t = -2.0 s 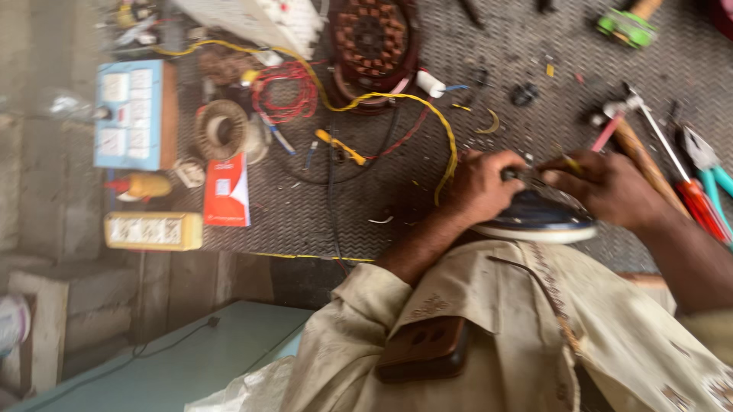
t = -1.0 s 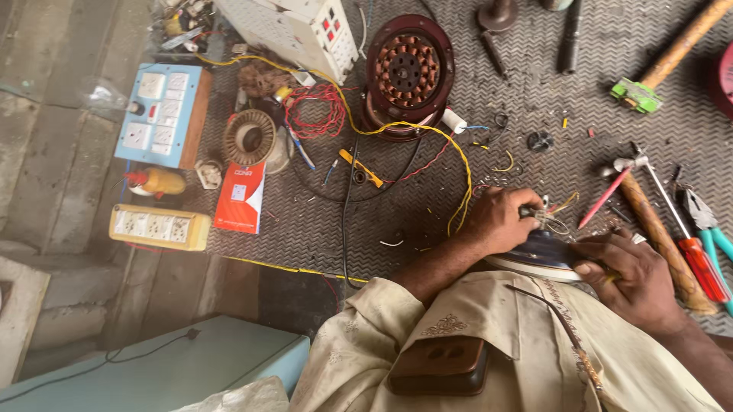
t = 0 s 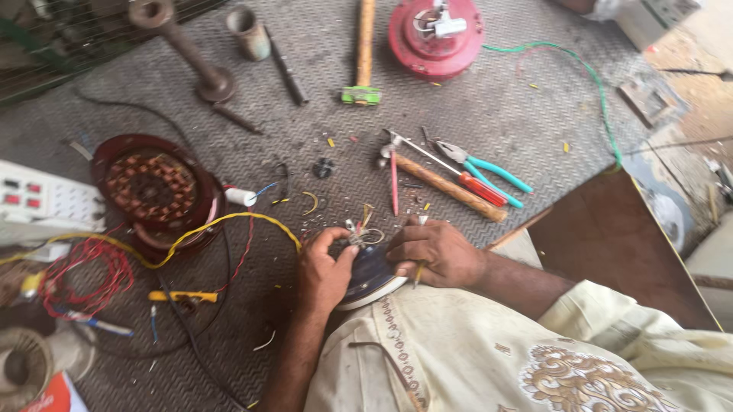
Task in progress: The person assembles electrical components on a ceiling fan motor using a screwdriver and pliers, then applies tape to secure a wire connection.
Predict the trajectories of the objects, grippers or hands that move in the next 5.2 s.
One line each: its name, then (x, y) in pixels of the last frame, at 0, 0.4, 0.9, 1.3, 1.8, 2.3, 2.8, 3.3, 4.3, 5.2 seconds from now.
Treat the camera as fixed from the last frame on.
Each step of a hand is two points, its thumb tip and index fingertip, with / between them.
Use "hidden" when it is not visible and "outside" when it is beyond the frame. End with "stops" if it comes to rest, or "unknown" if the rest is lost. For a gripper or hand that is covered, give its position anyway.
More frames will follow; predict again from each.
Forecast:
dark blue ceiling fan motor: (366, 276) (376, 272) (378, 275) (376, 271) (376, 267) (376, 280) (384, 280) (384, 280) (384, 274) (382, 270)
small yellow screwdriver: (419, 272) (438, 230) (419, 229) (427, 240) (426, 242) (433, 263) (441, 271) (440, 273) (427, 224) (398, 233)
maroon fan motor with exposed copper stator: (151, 187) (151, 187) (151, 187) (151, 187) (151, 187) (151, 187) (149, 207) (144, 216) (171, 214) (171, 214)
left hand: (356, 248)/(348, 235) (333, 251)/(317, 227) (341, 262)/(338, 229) (335, 251)/(334, 228) (365, 264)/(354, 251) (205, 166)/(118, 125) (181, 227)/(127, 190) (163, 249)/(124, 202) (358, 259)/(352, 229) (366, 247)/(360, 228)
right hand: (397, 273)/(392, 258) (415, 235)/(405, 218) (408, 238)/(386, 223) (414, 247)/(396, 232) (413, 248)/(397, 235) (424, 293)/(401, 254) (435, 293)/(414, 258) (435, 295)/(413, 260) (442, 241)/(435, 229) (413, 242)/(414, 226)

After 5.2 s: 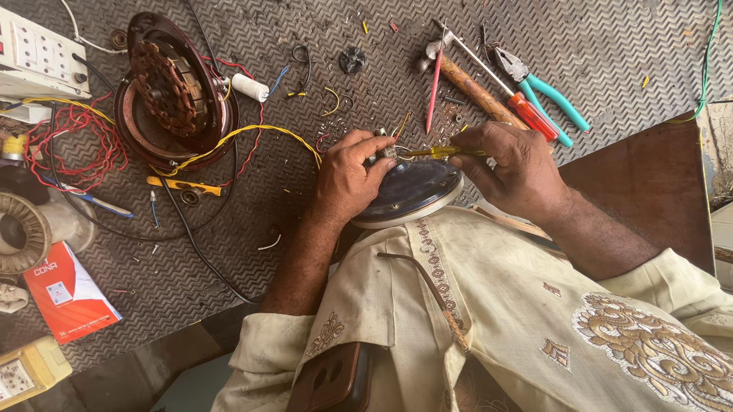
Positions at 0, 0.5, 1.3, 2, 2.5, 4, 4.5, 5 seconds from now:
small yellow screwdriver: (438, 151) (432, 154) (424, 147) (458, 114) (408, 172) (413, 168) (410, 174) (406, 180)
left hand: (393, 162)/(390, 139) (392, 164)/(390, 141) (392, 164)/(389, 140) (382, 165)/(386, 147) (380, 169)/(382, 147) (378, 160)/(385, 147) stops
right hand: (453, 165)/(459, 145) (445, 162)/(455, 146) (428, 164)/(433, 132) (446, 142)/(446, 122) (409, 167)/(397, 155) (410, 167)/(405, 155) stops

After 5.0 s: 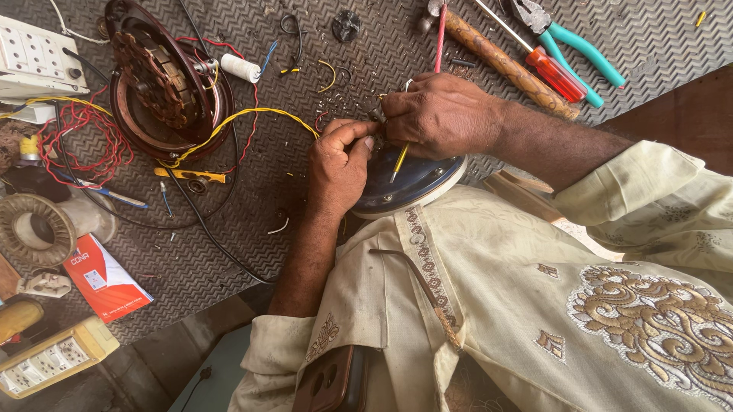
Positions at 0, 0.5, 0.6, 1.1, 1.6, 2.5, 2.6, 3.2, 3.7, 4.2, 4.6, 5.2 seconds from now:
dark blue ceiling fan motor: (409, 180) (409, 180) (410, 181) (408, 180) (404, 180) (396, 175) (397, 172) stops
small yellow screwdriver: (401, 159) (405, 157) (404, 156) (397, 150) (447, 83) outside stops
teal-handled pliers: (558, 37) (558, 37) (558, 37) (558, 37) (558, 37) (546, 39) (545, 37) (569, 41) (486, 85) (504, 70) (523, 47) (480, 84)
long red-handled screwdriver: (527, 48) (527, 48) (527, 48) (527, 48) (527, 48) (516, 54) (512, 48) (437, 54) stops
left hand: (368, 140)/(375, 129) (368, 141)/(375, 130) (368, 140)/(375, 129) (367, 139)/(374, 130) (393, 125)/(390, 113) (397, 120)/(407, 111) (399, 118)/(407, 104) (404, 119)/(405, 114) (401, 116)/(401, 112) stops
right hand: (400, 147)/(395, 136) (395, 151)/(391, 140) (394, 150)/(393, 138) (391, 150)/(394, 138) (400, 132)/(396, 125) (565, 83)/(563, 31) (564, 87)/(566, 30) (562, 106)/(561, 69) (531, 80)/(496, 35) (547, 78)/(524, 18) (557, 59)/(539, 1) (510, 84)/(482, 48)

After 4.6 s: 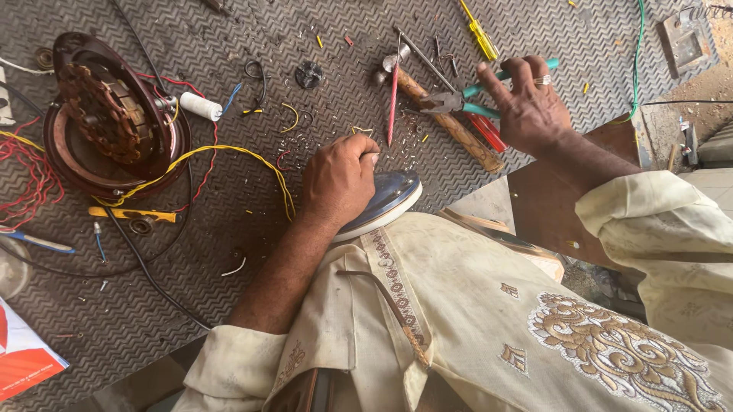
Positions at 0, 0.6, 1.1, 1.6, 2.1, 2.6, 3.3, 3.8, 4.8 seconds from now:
teal-handled pliers: (470, 101) (437, 129) (445, 127) (481, 80) (476, 74) stops
left hand: (373, 155)/(372, 152) (372, 155)/(370, 152) (371, 160)/(369, 157) (369, 158)/(366, 156) (367, 157)/(364, 154) (370, 161)/(368, 158) (347, 153)/(345, 150) (343, 166)/(335, 151) (350, 168)/(348, 160)
right hand: (499, 112)/(483, 65) (465, 130)/(443, 99) (478, 120)/(461, 94) (522, 98)/(496, 63) (396, 154)/(375, 150) (378, 139)/(397, 159) (359, 166)/(348, 153) (362, 159)/(359, 160) (380, 178)/(380, 164)

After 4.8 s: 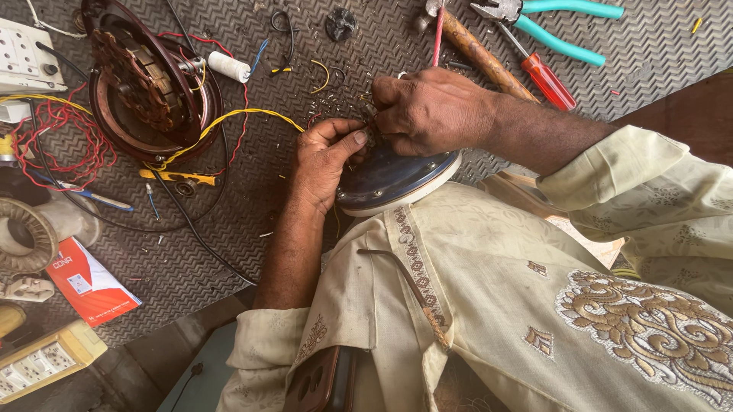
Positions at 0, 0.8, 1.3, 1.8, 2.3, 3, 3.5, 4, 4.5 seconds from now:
left hand: (364, 135)/(364, 126) (366, 134)/(363, 129) (365, 134)/(363, 128) (366, 132)/(364, 129) (367, 131)/(364, 128) (363, 129)/(363, 127) (368, 128)/(368, 130) (366, 121)/(362, 122) (374, 122)/(362, 119)
right hand: (392, 146)/(393, 131) (392, 146)/(389, 131) (387, 139)/(377, 131) (385, 138)/(382, 126) (382, 136)/(383, 127) (384, 137)/(384, 128) (383, 133)/(384, 125) (555, 15)/(570, 1) outside

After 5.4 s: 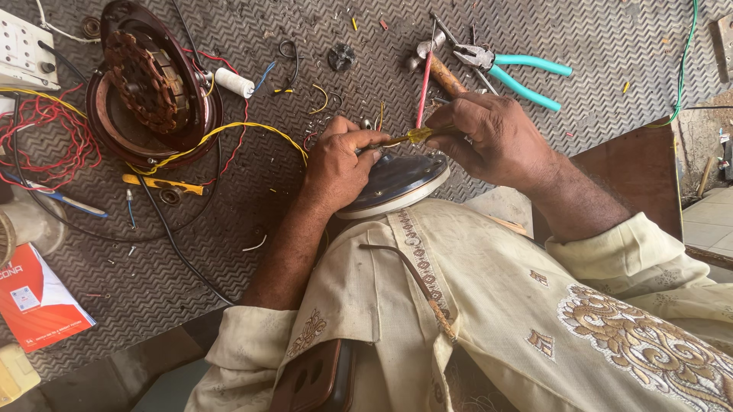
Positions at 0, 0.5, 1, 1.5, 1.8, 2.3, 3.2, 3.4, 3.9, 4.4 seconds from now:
small yellow screwdriver: (415, 136) (408, 139) (410, 136) (402, 136) (407, 131) (438, 116) (409, 136) stops
right hand: (429, 145)/(446, 126) (423, 144)/(434, 125) (416, 143)/(421, 122) (412, 133)/(407, 125) (427, 124)/(420, 122) (415, 149)/(413, 129) (392, 151)/(392, 142) (388, 149)/(389, 139) (388, 150)/(392, 140) (386, 153)/(393, 145)

